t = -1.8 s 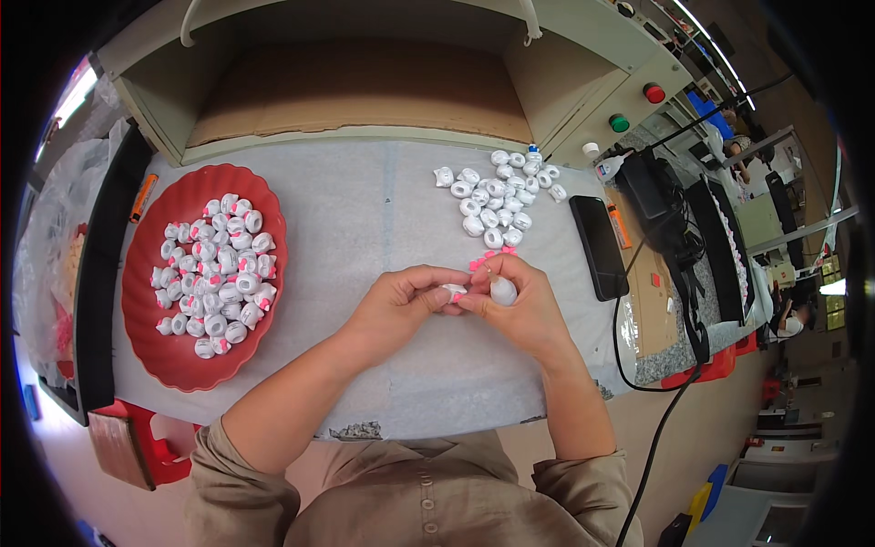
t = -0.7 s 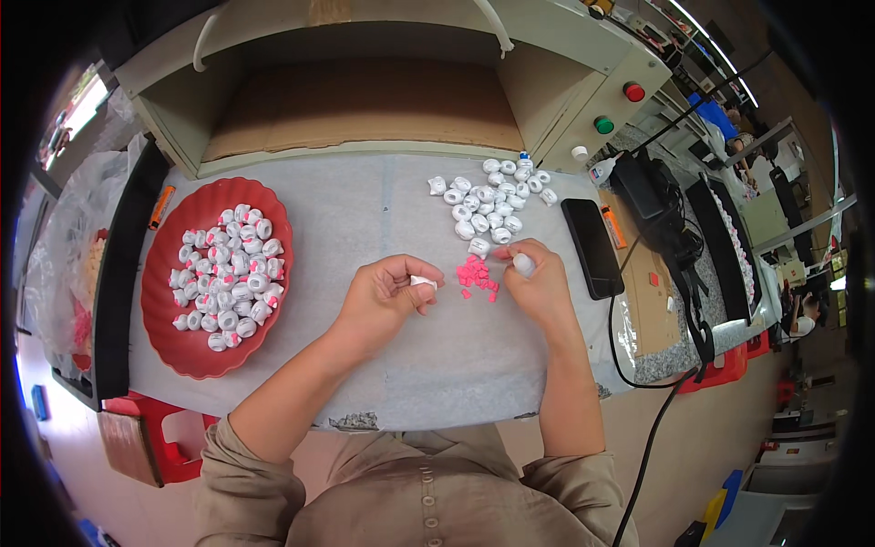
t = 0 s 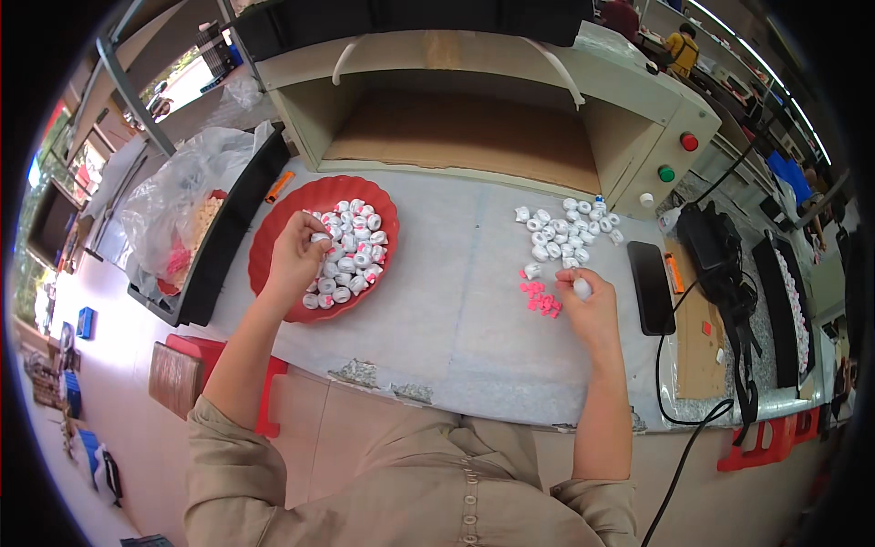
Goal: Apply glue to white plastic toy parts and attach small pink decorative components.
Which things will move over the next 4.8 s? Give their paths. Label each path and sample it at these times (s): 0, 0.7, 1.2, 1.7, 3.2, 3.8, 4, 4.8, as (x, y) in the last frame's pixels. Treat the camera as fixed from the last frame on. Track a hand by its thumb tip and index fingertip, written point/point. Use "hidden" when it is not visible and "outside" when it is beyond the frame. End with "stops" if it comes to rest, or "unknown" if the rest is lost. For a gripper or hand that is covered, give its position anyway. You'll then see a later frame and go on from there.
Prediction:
translucent glue bottle with needle tip: (582, 287) (585, 282) (599, 272) (571, 297) (564, 303) (556, 308) (557, 310) (565, 301)
white plastic toy part: (533, 271) (516, 262) (503, 256) (504, 280) stops
left hand: (324, 242)/(317, 230) (533, 274)/(536, 260) (497, 243)/(512, 248) (494, 275)/(514, 276) stops
right hand: (561, 283)/(560, 275) (592, 267)/(585, 263) (597, 269)/(596, 258) (565, 297)/(575, 285) (550, 305)/(568, 290) (536, 313)/(563, 292) (534, 315)/(562, 293) (554, 300)/(567, 289)

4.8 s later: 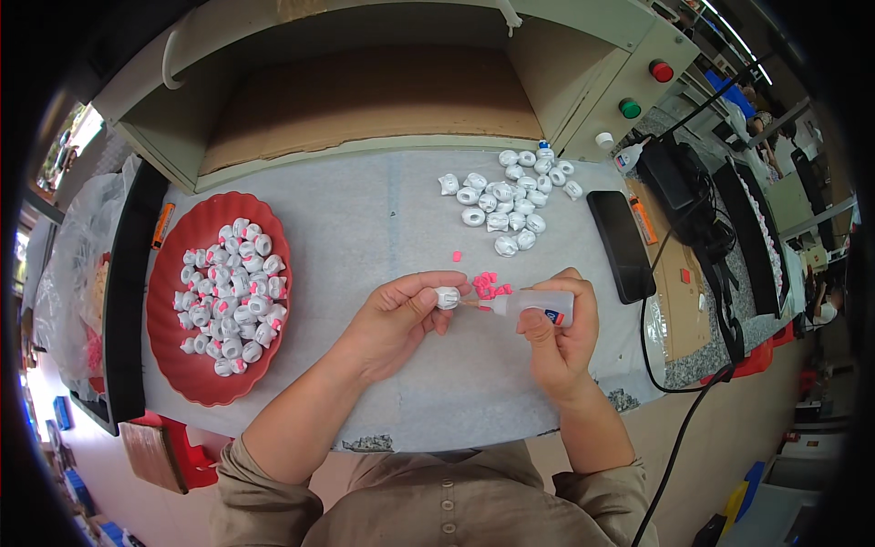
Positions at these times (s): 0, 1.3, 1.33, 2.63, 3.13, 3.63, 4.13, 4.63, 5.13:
translucent glue bottle with needle tip: (537, 306) (569, 275) (570, 287) (503, 290) (503, 304) (500, 301) (527, 285) (571, 259) (587, 173)
white plastic toy part: (447, 298) (443, 293) (443, 292) (459, 300) (455, 301) (446, 296) (436, 286) (445, 276) (297, 278)
left hand: (435, 289)/(463, 278) (435, 284)/(458, 272) (435, 284)/(458, 272) (450, 299)/(472, 286) (447, 298)/(471, 289) (452, 302)/(469, 286) (444, 288)/(462, 281) (459, 281)/(472, 274) (309, 280)/(324, 254)
right hand: (523, 308)/(537, 289) (546, 292)/(555, 263) (544, 298)/(553, 271) (468, 309)/(478, 297) (466, 306)/(480, 302) (463, 302)/(467, 296) (490, 286)/(490, 282) (544, 250)/(540, 246) (571, 173)/(576, 165)

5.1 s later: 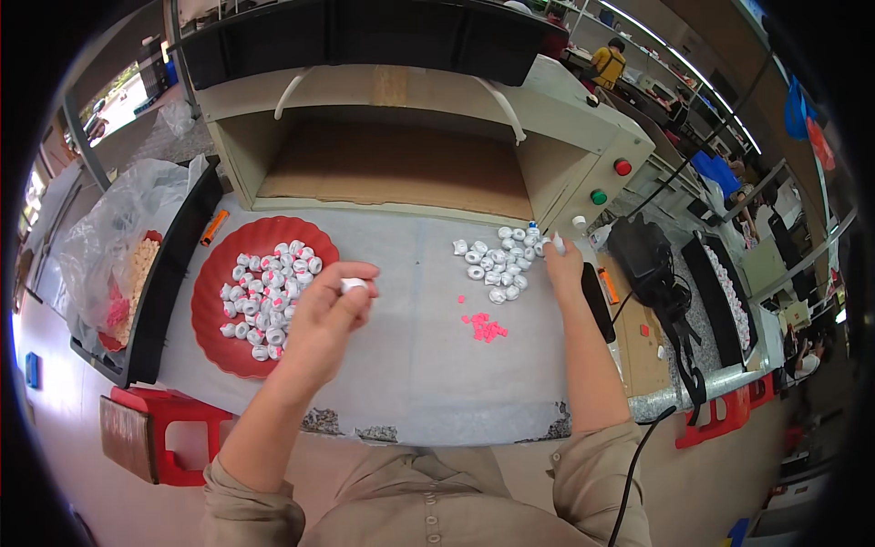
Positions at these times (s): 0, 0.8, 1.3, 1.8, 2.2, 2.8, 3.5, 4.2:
translucent glue bottle with needle tip: (559, 245) (457, 238) (509, 276) (520, 290) (526, 304) (519, 322) (519, 324) (510, 335)
white plastic toy part: (353, 286) (252, 313) hidden hidden hidden hidden hidden hidden
white plastic toy part: hidden (427, 298) (427, 298) (442, 305) (454, 311) stops
left hand: (362, 288)/(373, 274) (253, 318)/(254, 301) (263, 324)/(260, 311) (426, 311)/(433, 296) (441, 299)/(459, 301) (442, 309)/(459, 307) stops
right hand: (546, 245)/(552, 239) (446, 242)/(446, 226) (510, 259)/(504, 262) (522, 288)/(519, 277) (526, 298)/(525, 289) (507, 322)/(519, 309) (507, 324)/(521, 311) (489, 338)/(512, 317)

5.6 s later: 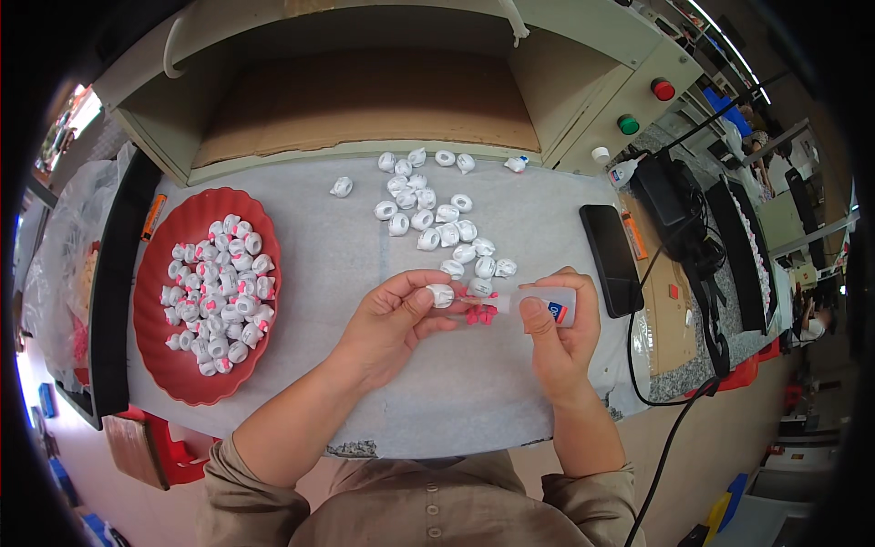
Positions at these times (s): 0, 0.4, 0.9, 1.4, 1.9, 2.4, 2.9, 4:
translucent glue bottle with needle tip: (541, 306) (565, 269) (560, 298) (546, 301) (515, 311) (508, 310) (505, 316) (540, 280)
white plastic toy part: (440, 295) (439, 293) (443, 289) (450, 299) (459, 308) (454, 303) (449, 304) (244, 285)
small pink decorative piece: hidden hidden hidden (502, 305) (466, 316) (454, 305) hidden hidden
left hand: (432, 287)/(450, 277) (427, 284)/(448, 274) (431, 279)/(452, 272) (443, 293)/(459, 284) (456, 312)/(469, 296) (455, 310)/(465, 295) (460, 308)/(467, 300) (261, 286)/(258, 271)
right hand: (526, 301)/(541, 287) (567, 268)/(572, 256) (532, 303)/(536, 298) (510, 313)/(517, 305) (476, 317)/(477, 312) (467, 308)/(469, 305) (468, 316)/(468, 316) (541, 278)/(539, 259)

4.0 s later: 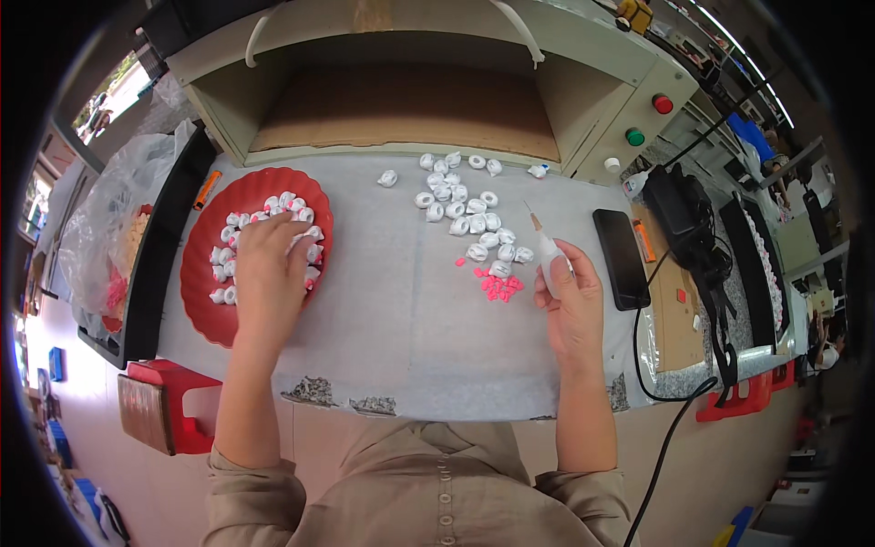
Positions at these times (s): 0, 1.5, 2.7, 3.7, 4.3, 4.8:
translucent glue bottle with needle tip: (552, 263) (550, 287) (540, 299) (549, 284) (554, 284) (559, 274)
white plastic toy part: (477, 253) (475, 274) (472, 272) (472, 272) (471, 272) (467, 266)
left hand: (314, 246)/(313, 234) (466, 268)/(480, 263) (464, 266)/(477, 262) (465, 267)/(479, 263) (463, 266)/(477, 261) (459, 258)/(472, 255)
right hand: (553, 259)/(553, 247) (535, 288)/(551, 275) (514, 302)/(543, 282) (540, 281)/(551, 273) (545, 280)/(556, 275) (558, 272)/(567, 254)

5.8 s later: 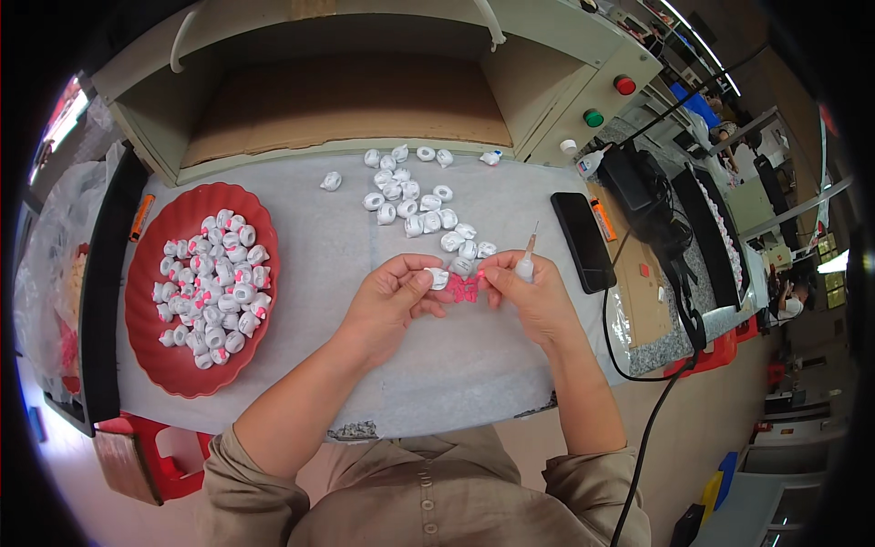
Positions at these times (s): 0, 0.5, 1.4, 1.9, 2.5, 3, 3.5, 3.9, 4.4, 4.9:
translucent glue bottle with needle tip: (524, 269) (496, 283) (488, 290) (496, 293) (503, 278) (540, 253) (547, 257) (518, 276) stops
white plastic toy part: (436, 279) (442, 282) (427, 279) (438, 286) (415, 266) hidden hidden hidden hidden hidden
white plastic toy part: (461, 267) (461, 267) (461, 267) (461, 267) (461, 267) (461, 267) (426, 268) (425, 275) stops
small pink decorative piece: (481, 273) (447, 290) hidden hidden hidden hidden hidden hidden hidden hidden
left hand: (429, 271)/(441, 265) (435, 281)/(447, 271) (438, 279)/(441, 275) (448, 284)/(450, 279) (420, 266)/(417, 258) (417, 270)/(415, 253) (425, 248)/(441, 257) (415, 257)/(436, 262) (419, 262)/(440, 269) (420, 264)/(438, 270)
right hand: (489, 271)/(483, 270) (457, 288)/(465, 280) (448, 287)/(449, 279) (456, 293)/(459, 290) (471, 274)/(473, 275) (533, 243)/(528, 234) (546, 254)/(546, 240) (513, 277)/(524, 256) (504, 278)/(516, 259) (502, 283)/(514, 264)

